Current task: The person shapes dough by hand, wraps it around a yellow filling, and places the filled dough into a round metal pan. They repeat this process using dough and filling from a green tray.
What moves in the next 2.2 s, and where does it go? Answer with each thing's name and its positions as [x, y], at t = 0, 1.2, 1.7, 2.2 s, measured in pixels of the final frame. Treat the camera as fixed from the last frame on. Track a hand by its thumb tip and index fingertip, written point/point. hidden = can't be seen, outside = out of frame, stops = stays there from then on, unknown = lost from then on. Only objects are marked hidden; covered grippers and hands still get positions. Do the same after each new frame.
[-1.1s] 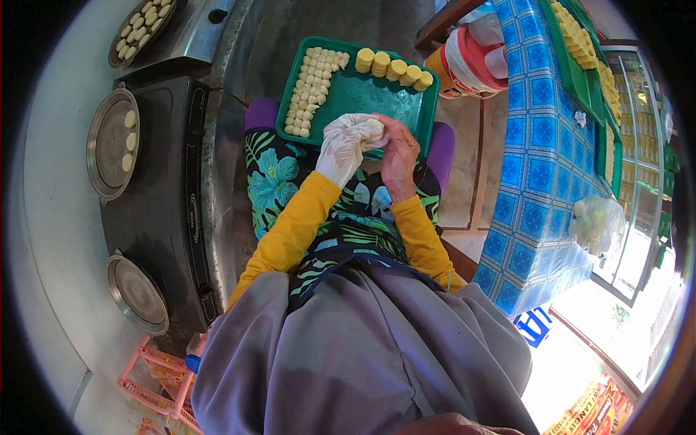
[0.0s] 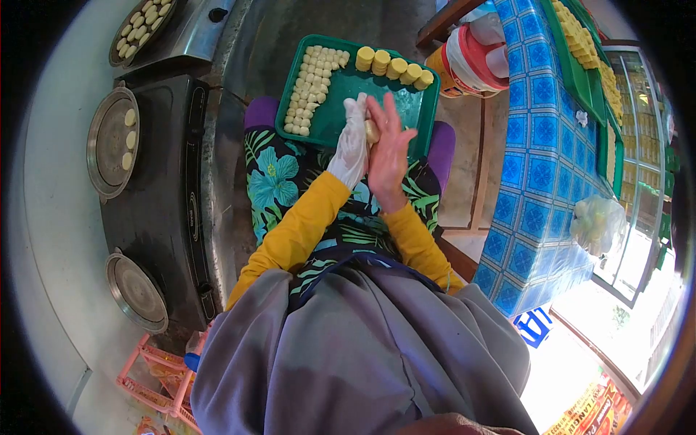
round filled dough piece: [371, 133] [377, 122] [364, 123] [230, 116]
left hand: [347, 99]/[368, 97] [360, 108]/[371, 101] [348, 112]/[357, 109] [226, 120]/[224, 111]
right hand: [416, 128]/[383, 94] [374, 137]/[405, 105] [368, 129]/[378, 88] [315, 105]/[312, 69]

